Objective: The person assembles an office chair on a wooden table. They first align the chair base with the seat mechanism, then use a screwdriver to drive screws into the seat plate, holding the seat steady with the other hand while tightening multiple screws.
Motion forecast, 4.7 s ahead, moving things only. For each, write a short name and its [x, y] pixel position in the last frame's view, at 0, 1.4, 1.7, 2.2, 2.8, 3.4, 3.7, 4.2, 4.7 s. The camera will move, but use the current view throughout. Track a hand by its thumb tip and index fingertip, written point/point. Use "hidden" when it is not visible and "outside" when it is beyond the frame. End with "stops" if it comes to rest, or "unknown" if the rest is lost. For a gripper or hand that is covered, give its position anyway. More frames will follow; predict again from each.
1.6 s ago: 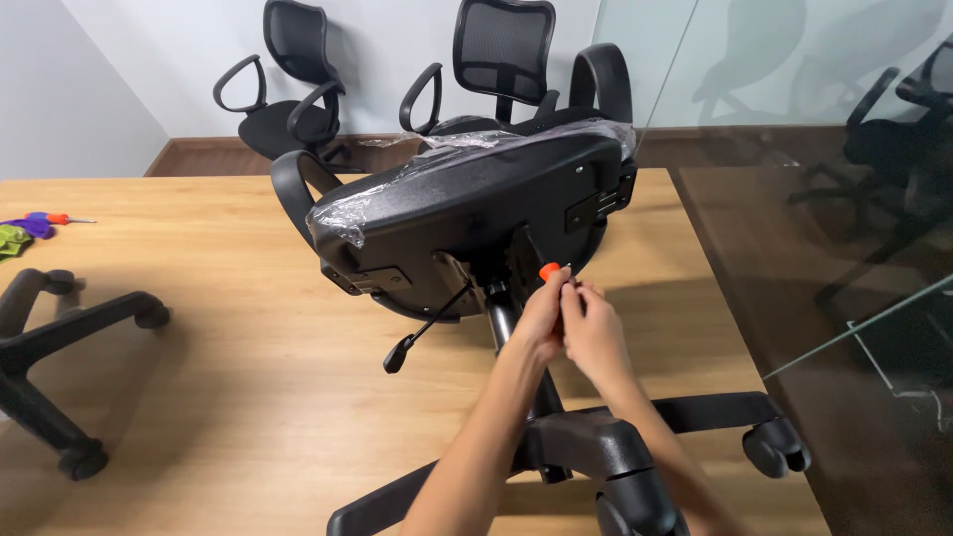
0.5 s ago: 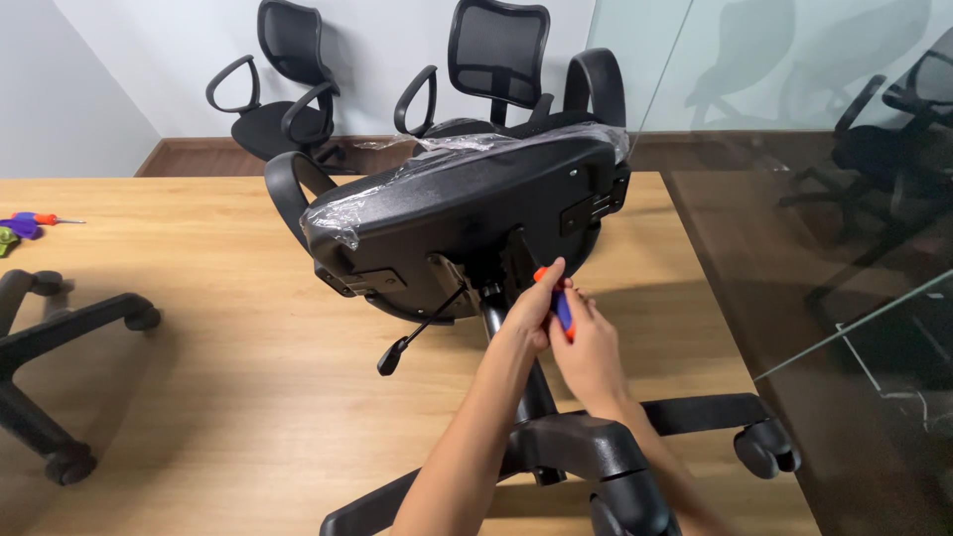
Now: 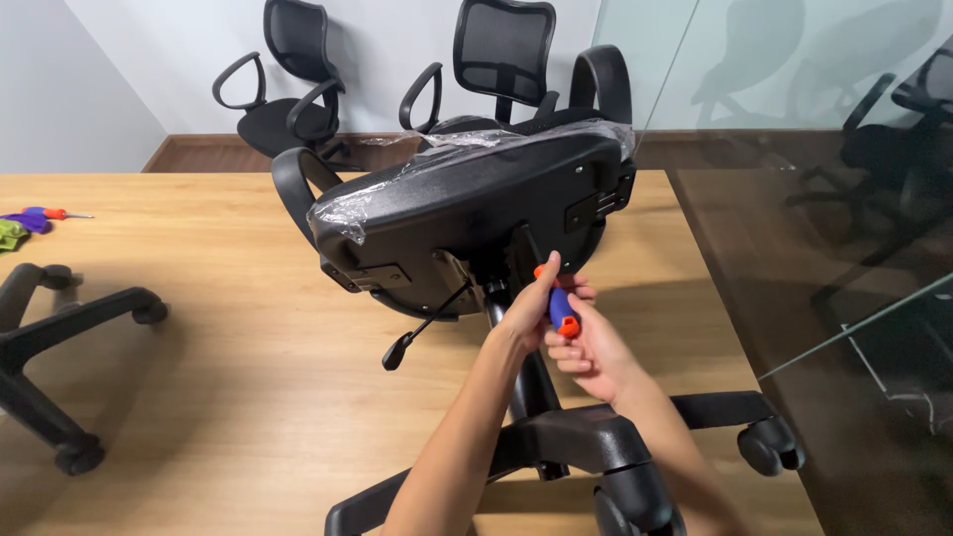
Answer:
orange and blue screwdriver: [554, 295] [560, 277] [553, 277] [556, 271] [546, 273] [553, 281] stops
left hand: [554, 254]/[583, 282] [557, 262]/[573, 285] [558, 255]/[565, 273] [556, 245]/[566, 265] [532, 233]/[552, 256] [546, 247]/[562, 277] [546, 242]/[560, 264] stops
right hand: [576, 294]/[560, 314] [584, 277]/[572, 299] [545, 301]/[566, 288] [582, 280]/[561, 293] [545, 301]/[556, 265] [564, 267]/[552, 285] [545, 279]/[560, 274] [560, 291]/[562, 284] [551, 287]/[563, 270]

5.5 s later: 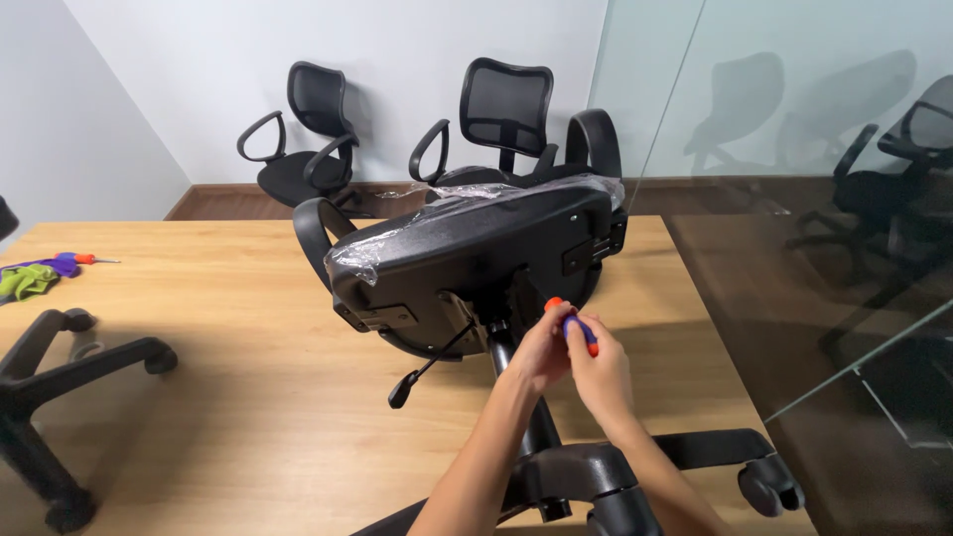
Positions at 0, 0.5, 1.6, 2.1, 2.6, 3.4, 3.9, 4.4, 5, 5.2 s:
left hand: [562, 309]/[586, 316] [556, 295]/[575, 313] [551, 296]/[565, 315] [561, 301]/[574, 316] [554, 302]/[578, 312] [549, 301]/[561, 297] stops
right hand: [571, 325]/[569, 320] [565, 351]/[561, 312] [556, 354]/[570, 326] [565, 355]/[565, 324] [576, 342]/[578, 333] [571, 338]/[584, 312] [574, 342]/[574, 315] [578, 337]/[580, 328] [574, 332]/[585, 306] [578, 334]/[588, 315]

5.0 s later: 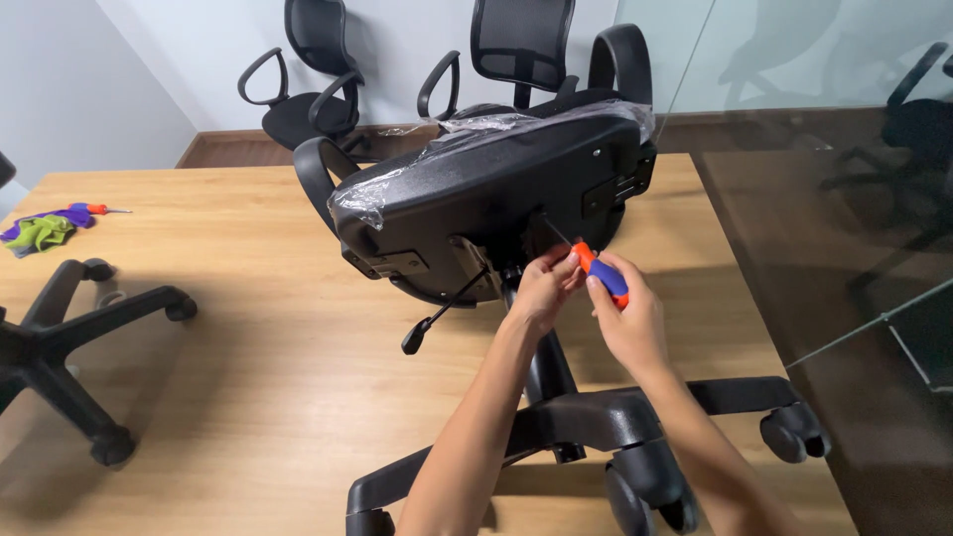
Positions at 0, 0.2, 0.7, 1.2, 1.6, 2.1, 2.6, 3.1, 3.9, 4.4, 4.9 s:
orange and blue screwdriver: [591, 265] [594, 267] [588, 278] [586, 285] [597, 283] [593, 283] [636, 294] [625, 295] [326, 445] [257, 444] [300, 456]
small black screw: [542, 216] [542, 216] [545, 220] [548, 224] [550, 226] [553, 225] [558, 222] [493, 234] [168, 442] [196, 518] hidden
left hand: [575, 252]/[582, 245] [570, 254]/[579, 241] [538, 221]/[552, 223] [535, 225]/[548, 225] [538, 227]/[556, 225] [538, 226]/[555, 225] [546, 225]/[566, 219] [497, 235]/[519, 223] [211, 411]/[244, 382] [247, 481]/[250, 468] [309, 508]/[307, 499]
right hand: [591, 279]/[604, 251] [595, 281]/[606, 261] [592, 304]/[581, 290] [588, 307]/[597, 275] [604, 304]/[618, 280] [605, 313]/[601, 300] [642, 331]/[657, 312] [651, 333]/[672, 298] [355, 478]/[358, 401] [269, 440]/[269, 412] [302, 448]/[299, 428]

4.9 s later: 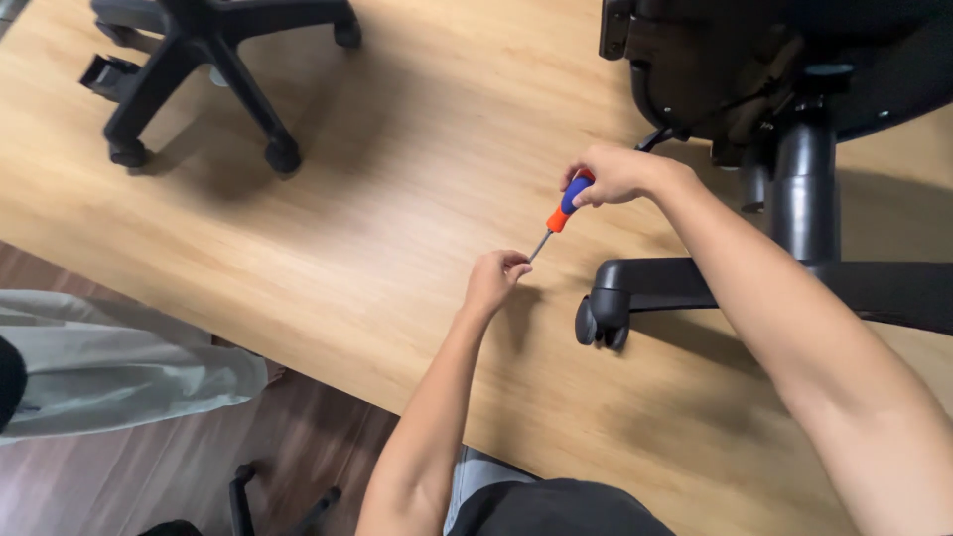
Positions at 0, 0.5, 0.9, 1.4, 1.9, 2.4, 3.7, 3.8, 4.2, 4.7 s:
orange and blue screwdriver: [563, 213] [577, 225] [584, 224] [602, 193] [777, 92] [800, 126] [804, 116] [804, 117] [800, 121] [811, 116]
left hand: [529, 265]/[525, 258] [538, 272]/[535, 265] [545, 272]/[540, 263] [552, 186]/[544, 190] [628, 49]/[618, 55] [807, 36]/[817, 38] [814, 28]/[817, 38] [812, 31]/[814, 43] [818, 30]/[824, 38] [834, 20]/[834, 42]
right hand: [574, 205]/[566, 186] [588, 220]/[580, 203] [590, 220]/[590, 209] [606, 186]/[616, 184] [805, 92]/[804, 88] [809, 138]/[797, 145] [849, 123]/[801, 144] [852, 122]/[803, 141] [832, 127]/[796, 142] [843, 126]/[800, 134]

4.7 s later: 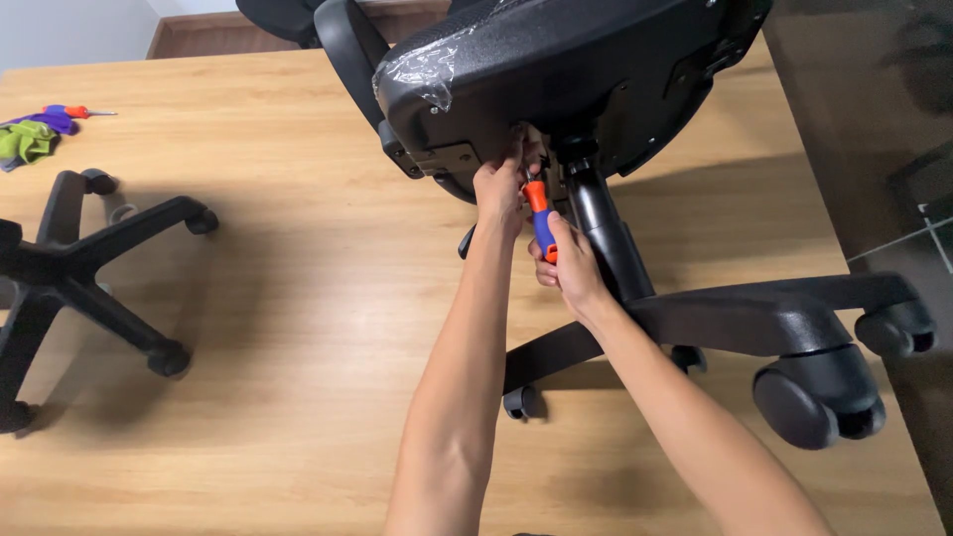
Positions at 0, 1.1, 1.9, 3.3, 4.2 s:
left hand: [517, 136]/[532, 146] [520, 135]/[528, 144] [521, 137]/[528, 144] [459, 141]/[450, 150] [481, 139]/[457, 143]
right hand: [555, 215]/[535, 227] [554, 215]/[526, 217] [552, 213]/[529, 213] [545, 189]/[533, 205] [527, 183]/[527, 206]

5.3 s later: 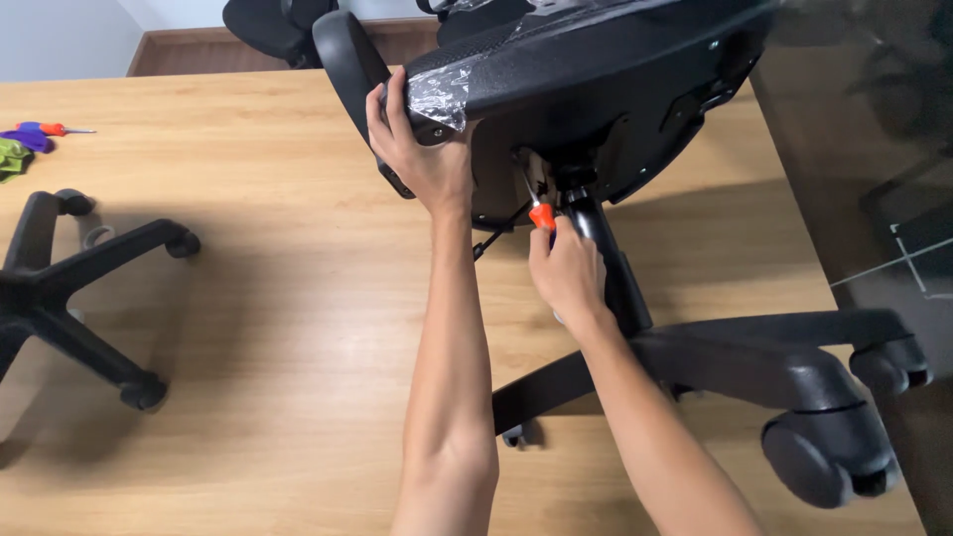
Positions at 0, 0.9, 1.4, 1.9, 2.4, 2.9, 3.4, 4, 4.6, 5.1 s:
orange and blue screwdriver: [545, 225] [534, 238] [542, 238] [531, 240] [540, 237] stops
left hand: [485, 109]/[398, 73] [482, 117]/[397, 77] [481, 123]/[396, 80] [479, 121]/[392, 82] [473, 119]/[393, 79] [464, 115]/[388, 76] stops
right hand: [539, 227]/[549, 231] [540, 234]/[519, 243] [529, 244]/[541, 235] [544, 247]/[519, 237] [528, 250]/[547, 226] [557, 227]/[525, 223] [535, 244]/[544, 233] [552, 234]/[523, 230] [576, 231]/[546, 232] [544, 232]/[528, 232]

